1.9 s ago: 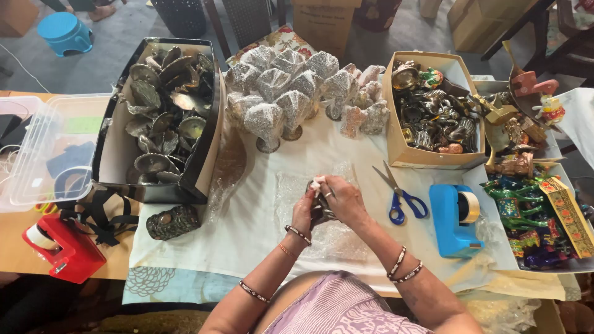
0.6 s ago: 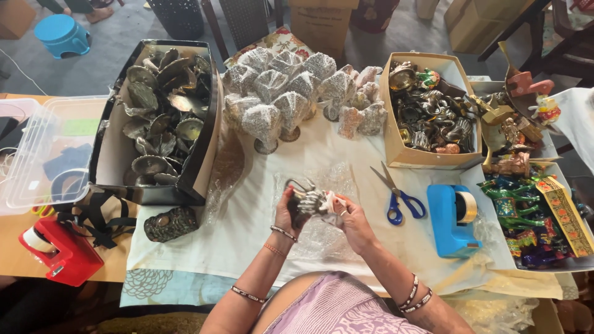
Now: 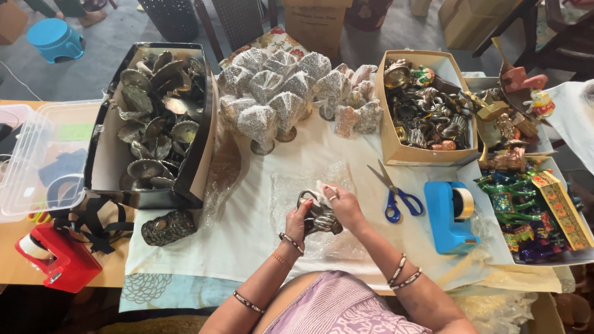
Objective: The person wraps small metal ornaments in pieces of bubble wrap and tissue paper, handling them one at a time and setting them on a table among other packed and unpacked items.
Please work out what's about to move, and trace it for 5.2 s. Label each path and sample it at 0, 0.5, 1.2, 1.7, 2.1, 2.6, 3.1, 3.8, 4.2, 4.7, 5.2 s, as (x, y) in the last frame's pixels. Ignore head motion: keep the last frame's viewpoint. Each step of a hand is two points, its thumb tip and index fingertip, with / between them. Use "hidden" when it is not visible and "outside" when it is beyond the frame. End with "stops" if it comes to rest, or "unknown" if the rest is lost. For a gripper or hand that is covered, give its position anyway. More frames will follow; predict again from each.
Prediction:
silver metal swan ornament: (320, 216) (311, 201) (313, 217) (305, 213) (309, 214) (302, 218) (302, 221) (307, 213) (310, 214) (306, 210) (314, 209)
white wiping cloth: (324, 191) (331, 200) (337, 177) (306, 186) (390, 125) (566, 25) (452, 66) (303, 181) (306, 200) (312, 184) (335, 181)
left hand: (308, 201)/(315, 203) (292, 188)/(300, 196) (301, 200)/(321, 205) (300, 199)/(319, 194) (297, 206)/(315, 201) (290, 211)/(311, 214) (290, 212)/(309, 214) (293, 197)/(312, 204) (291, 202)/(311, 200) (298, 195)/(311, 195) (300, 201)/(320, 195)
right hand: (326, 189)/(321, 186) (334, 197)/(322, 194) (352, 185)/(355, 176) (315, 206)/(312, 187) (415, 132)/(418, 122) (525, 51)/(536, 42) (390, 117)/(414, 97) (317, 203)/(312, 192) (328, 221)/(317, 211) (320, 200)/(312, 182) (338, 196)/(335, 186)

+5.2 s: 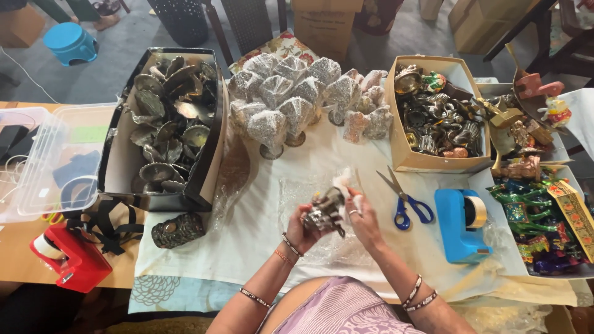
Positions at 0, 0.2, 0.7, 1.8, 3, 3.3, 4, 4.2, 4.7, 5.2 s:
silver metal swan ornament: (324, 212) (331, 227) (323, 216) (328, 219) (324, 216) (308, 225) (310, 232) (306, 228) (327, 214) (331, 228)
white wiping cloth: (345, 184) (337, 199) (345, 209) (349, 207) (344, 226) (339, 218) (317, 227) (321, 227) (348, 216) (352, 211)
left hand: (310, 204)/(330, 198) (323, 215)/(340, 211) (311, 203)/(320, 201) (318, 215)/(323, 206) (299, 198)/(310, 192) (290, 197)/(310, 194) (303, 211)/(319, 209) (296, 206)/(311, 208) (310, 202)/(322, 203) (328, 219)/(333, 218)
right hand: (348, 199)/(345, 189) (350, 195)/(337, 199) (348, 210)/(341, 212) (351, 199)/(342, 203) (343, 216)/(333, 219) (333, 216)/(332, 218) (316, 224)/(316, 216) (323, 236)/(322, 226) (334, 218)/(337, 206) (339, 214)/(338, 216)

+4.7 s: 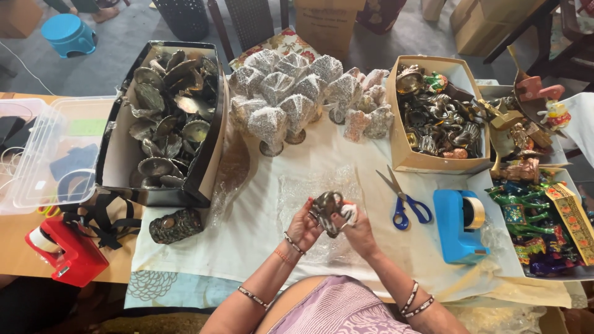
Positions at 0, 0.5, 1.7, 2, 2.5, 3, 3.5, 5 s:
silver metal swan ornament: (327, 212) (331, 225) (319, 220) (319, 218) (325, 238) (321, 212) (345, 221) (343, 225)
white wiping cloth: (348, 213) (352, 209) (323, 205) (360, 203) (317, 207) (346, 212) hidden (344, 203)
left hand: (310, 199)/(321, 201) (328, 216)/(333, 216) (313, 204)/(322, 202) (305, 200)/(316, 206) (320, 205)/(329, 215) (299, 186)/(314, 198) (343, 222)/(342, 201) (346, 242)/(339, 212)
right hand: (334, 215)/(336, 204) (338, 212)/(337, 214) (327, 225)/(325, 212) (369, 201)/(366, 197) (327, 210)/(326, 204) (357, 206)/(345, 203) (347, 223)/(338, 224) (364, 188)/(356, 204)

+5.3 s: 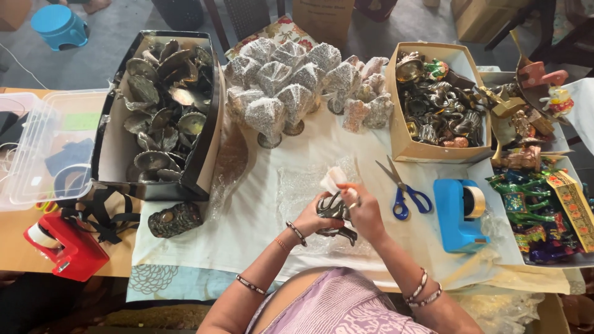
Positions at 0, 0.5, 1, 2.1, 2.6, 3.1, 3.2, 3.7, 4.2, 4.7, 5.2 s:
silver metal swan ornament: (334, 214) (343, 218) (327, 202) (325, 209) (339, 215) (333, 215) (333, 216) (327, 220) (337, 213) (347, 211) (333, 219)
white wiping cloth: (334, 180) (342, 196) (341, 195) (340, 174) (350, 197) (349, 197) (350, 197) (325, 190) (351, 203) (360, 228) (346, 217)
left hand: (341, 224)/(333, 195) (346, 233)/(335, 187) (324, 202)/(326, 182) (339, 223)/(335, 218) (340, 226)/(339, 217) (337, 215)/(339, 212) (341, 220)/(340, 213) (339, 225)/(336, 215) (333, 211)/(334, 212) (340, 218)/(338, 200) (334, 225)/(337, 209)
right hand: (343, 191)/(340, 188) (357, 178)/(345, 192) (352, 196)/(338, 189) (331, 206)/(331, 188) (367, 183)/(352, 186) (345, 201)/(344, 197) (345, 199)/(347, 198) (325, 204)/(325, 187) (352, 189)/(340, 193) (360, 201)/(342, 200) (350, 198)/(340, 210)

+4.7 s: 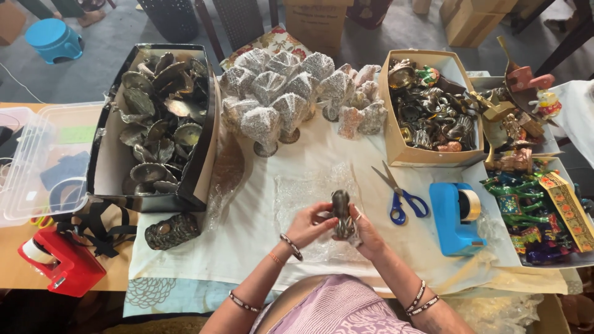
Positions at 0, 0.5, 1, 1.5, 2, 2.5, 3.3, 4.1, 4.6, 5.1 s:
silver metal swan ornament: (343, 216) (328, 225) (331, 211) (325, 213) (335, 234) (329, 234) (325, 211) (313, 222) (310, 219) (313, 215)
white wiping cloth: (355, 232) (341, 222) (337, 187) (347, 195) (328, 208) (322, 206) (337, 195) (308, 204) (311, 200) (343, 201)
left hand: (335, 223)/(332, 206) (329, 230)/(332, 214) (334, 207)/(331, 207) (330, 211)/(324, 212) (347, 237)/(335, 223) (340, 234)/(326, 223) (327, 208)/(321, 209) (315, 221)/(315, 218) (322, 228)/(312, 220) (318, 224)/(313, 212)
right hand: (355, 206)/(336, 205) (345, 203)/(335, 215) (347, 182)/(340, 191) (351, 200)/(353, 194) (335, 201)/(335, 203) (327, 212)/(330, 210) (333, 205)/(335, 195) (313, 217)/(309, 205) (312, 199)/(315, 200) (341, 224)/(341, 204)

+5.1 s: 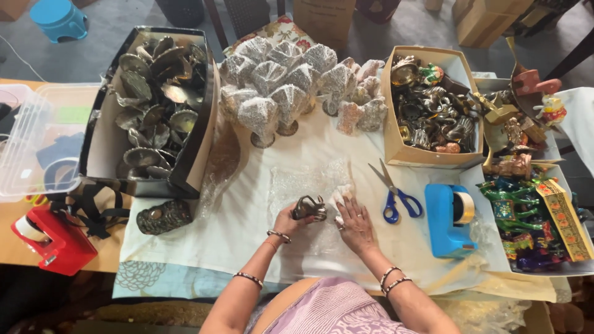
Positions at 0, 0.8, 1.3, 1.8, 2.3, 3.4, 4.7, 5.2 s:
silver metal swan ornament: (309, 210) (305, 206) (312, 202) (335, 209) (334, 211) (313, 193) (315, 194) (309, 197)
white wiping cloth: (341, 198) (350, 196) (364, 215) (378, 223) stops
left hand: (314, 219)/(310, 207) (309, 209)/(304, 204) (308, 195)/(312, 196) (311, 225)/(311, 197) (300, 224)/(301, 197) (303, 226)/(294, 190) (276, 205)/(253, 186) (270, 206)/(257, 185)
right hand: (336, 220)/(338, 200) (357, 205)/(359, 197) (350, 214)/(360, 199) (341, 210)/(339, 210) (341, 213)/(339, 212) (303, 203)/(318, 189) (308, 203)/(322, 189) (325, 194)/(321, 191)

